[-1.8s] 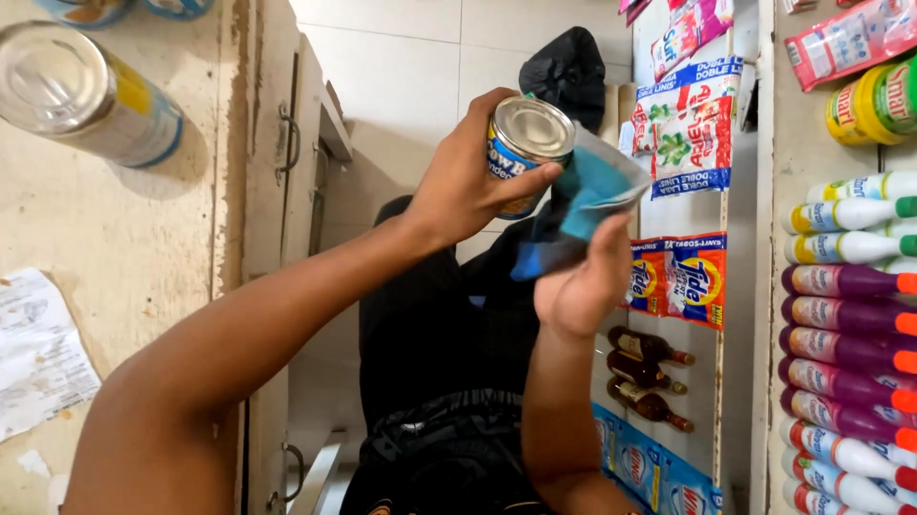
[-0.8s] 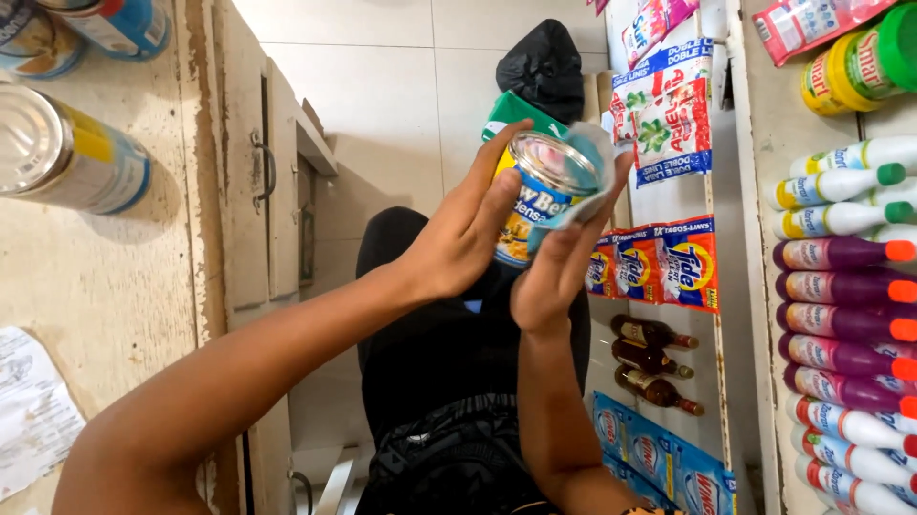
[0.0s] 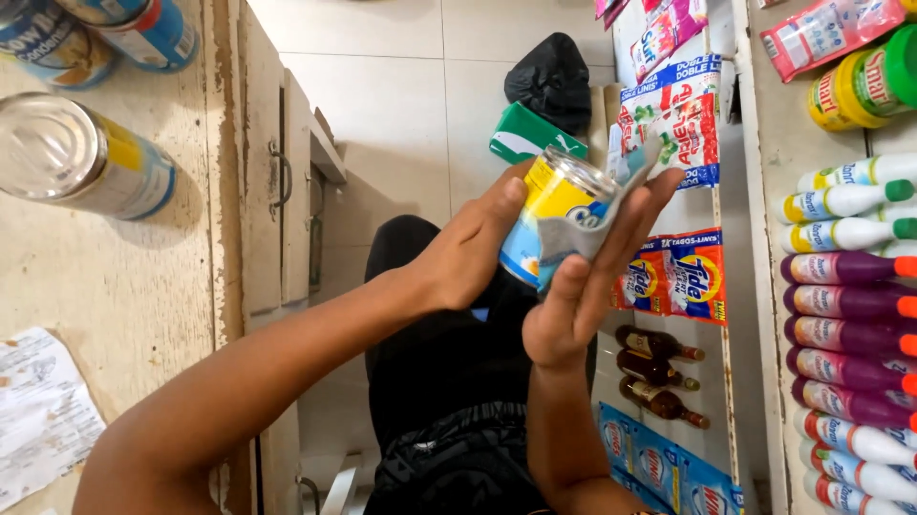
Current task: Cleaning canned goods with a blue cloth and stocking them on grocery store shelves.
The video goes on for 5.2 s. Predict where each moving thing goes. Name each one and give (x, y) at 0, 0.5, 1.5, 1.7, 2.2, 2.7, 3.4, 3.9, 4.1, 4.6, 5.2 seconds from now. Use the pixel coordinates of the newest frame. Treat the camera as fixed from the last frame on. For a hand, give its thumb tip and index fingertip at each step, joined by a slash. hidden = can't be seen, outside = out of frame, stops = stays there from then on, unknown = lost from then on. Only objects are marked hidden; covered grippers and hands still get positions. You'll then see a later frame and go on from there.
yellow and blue condensed milk can: (556, 217) (583, 224) (513, 232) (568, 268) (565, 277) (509, 206) (520, 205) (530, 220) (559, 221) (702, 192) (583, 232)
blue and grey cloth: (602, 217) (624, 191) (568, 239) (588, 187) (527, 192) (532, 295) (509, 295) (544, 293) (528, 303) (606, 304) (586, 303)
left hand: (513, 185)/(548, 160) (563, 257)/(555, 165) (557, 259)/(532, 209) (577, 334)/(567, 206) (573, 335)/(571, 214) (543, 257)/(489, 139) (538, 250)/(516, 138) (544, 271)/(516, 155) (591, 281)/(552, 146) (750, 261)/(703, 115) (652, 268)/(544, 169)
right hand: (583, 257)/(641, 192) (627, 238)/(669, 183) (550, 277)/(590, 194) (617, 269)/(623, 186) (592, 253)/(562, 202) (602, 246)/(542, 203) (566, 238)/(521, 207) (590, 235)/(543, 212) (577, 234)/(542, 207) (695, 233)/(655, 188) (660, 262)/(595, 234)

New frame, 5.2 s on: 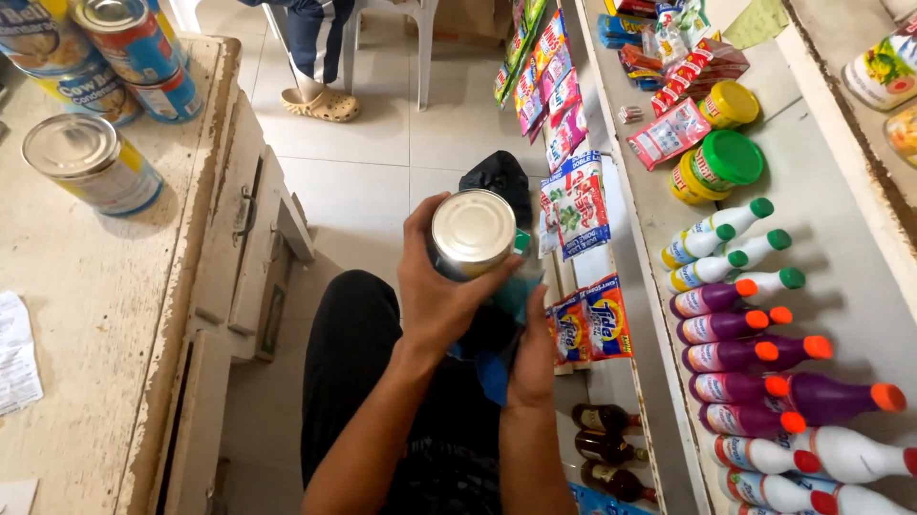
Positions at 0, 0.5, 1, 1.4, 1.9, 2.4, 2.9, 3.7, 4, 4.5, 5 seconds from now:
yellow and blue condensed milk can: (471, 237) (463, 250) (476, 258) (481, 278) (468, 274) (469, 269) (477, 269) (485, 288) (493, 279) (468, 287) (471, 277)
blue and grey cloth: (502, 322) (505, 316) (499, 330) (517, 331) (509, 328) (515, 325) (514, 331) (502, 359) (510, 349) (508, 349) (520, 331)
left hand: (522, 262)/(443, 194) (512, 276)/(424, 214) (525, 286)/(439, 217) (530, 306)/(451, 239) (515, 302)/(438, 231) (519, 301)/(442, 224) (524, 299)/(445, 229) (530, 320)/(458, 238) (524, 310)/(460, 230) (516, 320)/(439, 234) (516, 312)/(442, 231)
right hand: (551, 282)/(507, 268) (547, 289)/(507, 273) (544, 288)/(506, 275) (570, 281)/(531, 268) (563, 278)/(521, 269) (568, 273)/(526, 259) (564, 274)/(525, 266) (524, 286)/(504, 279) (526, 291)/(517, 276) (528, 292)/(510, 286) (522, 290)/(519, 286)

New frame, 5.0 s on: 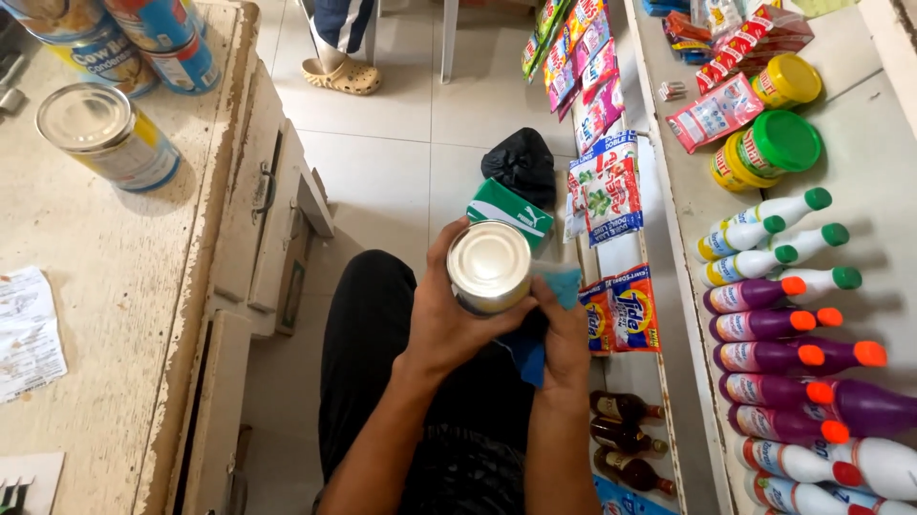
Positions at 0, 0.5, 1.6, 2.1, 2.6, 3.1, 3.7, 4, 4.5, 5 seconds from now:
yellow and blue condensed milk can: (490, 269) (489, 272) (512, 299) (493, 276) (499, 269) (499, 277) (464, 276) (448, 276) (467, 290) (437, 266)
blue and grey cloth: (537, 323) (527, 333) (530, 371) (533, 337) (525, 337) (524, 351) (502, 288) (478, 318) (498, 295) (465, 300)
left hand: (536, 306)/(461, 219) (539, 312)/(462, 214) (541, 340)/(502, 229) (538, 318)/(462, 218) (534, 309)/(469, 219) (535, 322)/(474, 217) (503, 309)/(444, 223) (454, 297)/(423, 215) (450, 318)/(447, 233) (387, 275)/(417, 206)
right hand: (541, 281)/(538, 276) (546, 285)/(527, 270) (543, 300)/(522, 275) (537, 297)/(530, 283) (534, 295)/(531, 277) (542, 300)/(528, 282) (488, 325)/(504, 264) (561, 367)/(488, 275) (493, 326)/(521, 242) (467, 273)/(469, 207)

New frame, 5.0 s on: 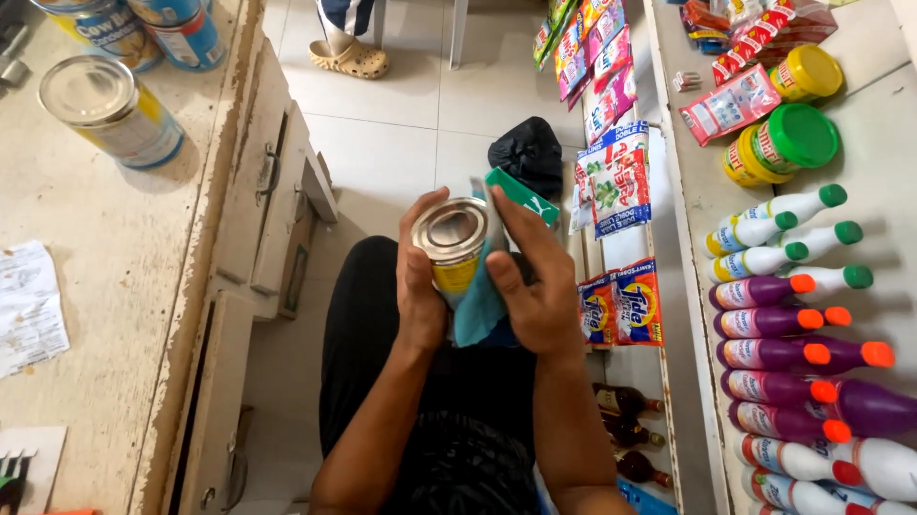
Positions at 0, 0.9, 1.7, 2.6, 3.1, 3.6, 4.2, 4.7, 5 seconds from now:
yellow and blue condensed milk can: (456, 250) (471, 232) (493, 227) (496, 236) (529, 254) (510, 287) (501, 239) (493, 252) (497, 234)
blue and grey cloth: (483, 286) (500, 276) (497, 265) (497, 286) (517, 302) (546, 284) (519, 264) (524, 261) (519, 240)
left hand: (408, 255)/(437, 191) (489, 248)/(438, 196) (457, 233)/(468, 189) (455, 253)/(467, 187) (467, 233)/(508, 197) (471, 287)/(522, 253) (450, 254)/(494, 203) (421, 243)/(490, 209) (471, 286)/(480, 191)
right hand: (487, 259)/(492, 193) (502, 243)/(503, 229) (495, 251)/(529, 195) (503, 291)/(509, 197) (518, 305)/(560, 205) (587, 316)/(514, 196) (557, 254)/(547, 164) (514, 216)/(518, 200) (545, 259)/(542, 214)

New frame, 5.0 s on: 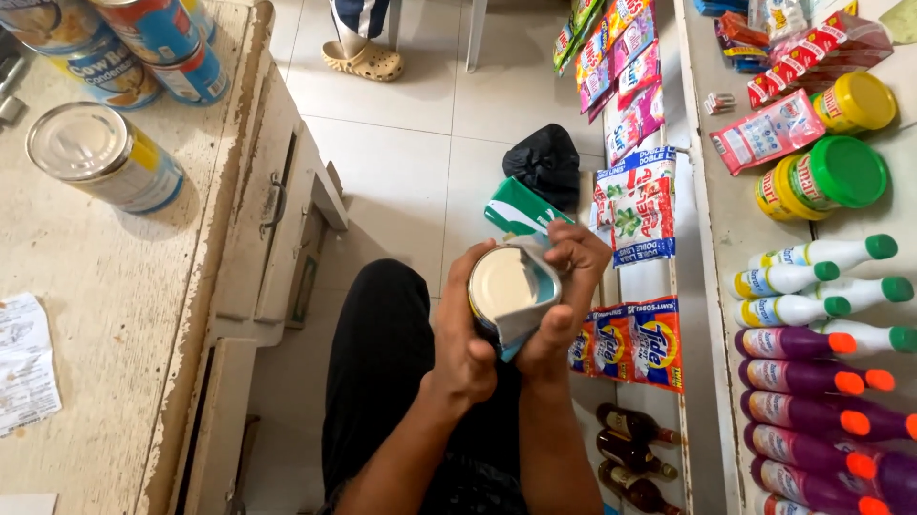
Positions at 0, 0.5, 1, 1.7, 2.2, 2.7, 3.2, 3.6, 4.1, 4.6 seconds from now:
yellow and blue condensed milk can: (507, 289) (495, 271) (478, 251) (495, 286) (504, 329) (503, 346) (505, 306) (510, 351) (493, 306) (486, 356)
blue and grey cloth: (532, 293) (510, 274) (493, 260) (519, 291) (536, 325) (530, 338) (524, 311) (530, 326) (513, 310) (503, 325)
left hand: (476, 358)/(489, 238) (504, 308)/(473, 227) (470, 268)/(456, 210) (468, 342)/(485, 232) (421, 364)/(512, 278) (434, 327)/(520, 296) (466, 319)/(502, 251) (474, 312)/(534, 307) (450, 309)/(506, 265) (423, 339)/(501, 318)
right hand: (560, 322)/(557, 260) (511, 284)/(549, 239) (489, 286)/(515, 230) (468, 338)/(523, 248) (583, 336)/(535, 251) (601, 342)/(529, 247) (529, 349)/(585, 239) (613, 352)/(569, 233) (562, 369)/(577, 228) (593, 351)/(551, 226)

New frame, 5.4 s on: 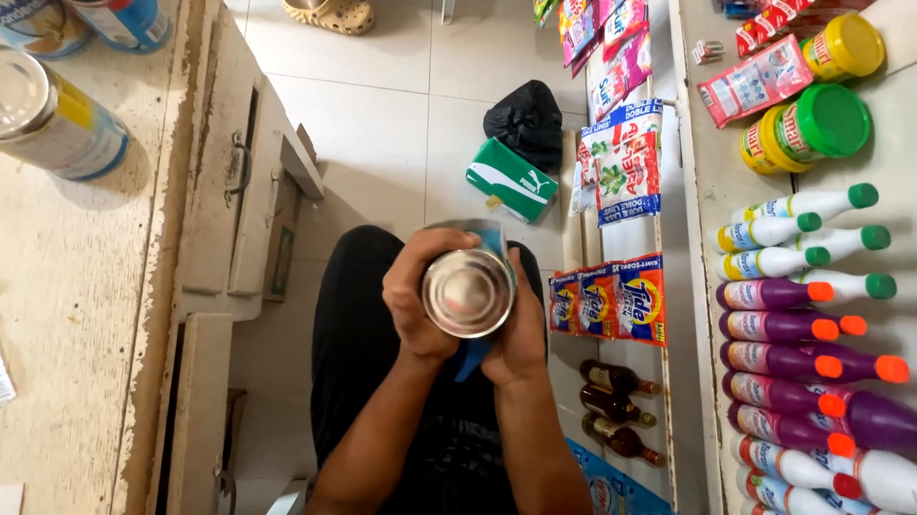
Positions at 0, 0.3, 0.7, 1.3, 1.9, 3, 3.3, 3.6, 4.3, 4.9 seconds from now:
yellow and blue condensed milk can: (467, 292) (479, 307) (458, 275) (461, 255) (441, 259) (426, 264) (426, 267) (424, 262) (425, 258) (460, 302)
blue and grey cloth: (487, 246) (498, 256) (488, 299) (477, 252) (457, 271) (519, 272) (505, 277) (492, 294) (450, 295) (516, 246)
left hand: (383, 291)/(470, 245) (420, 353)/(487, 258) (369, 263)/(454, 230) (410, 255)/(463, 214) (374, 250)/(445, 216) (319, 245)/(420, 211) (324, 238)/(429, 213) (331, 231)/(434, 210) (330, 235)/(424, 210) (422, 288)/(465, 244)
right hand: (516, 256)/(484, 265) (519, 255)/(491, 279) (517, 249)/(492, 262) (455, 291)/(453, 257) (462, 291)/(461, 258) (574, 271)/(535, 268) (561, 269)/(518, 280) (553, 292)/(501, 271) (451, 294)/(470, 235) (551, 270)/(509, 235)

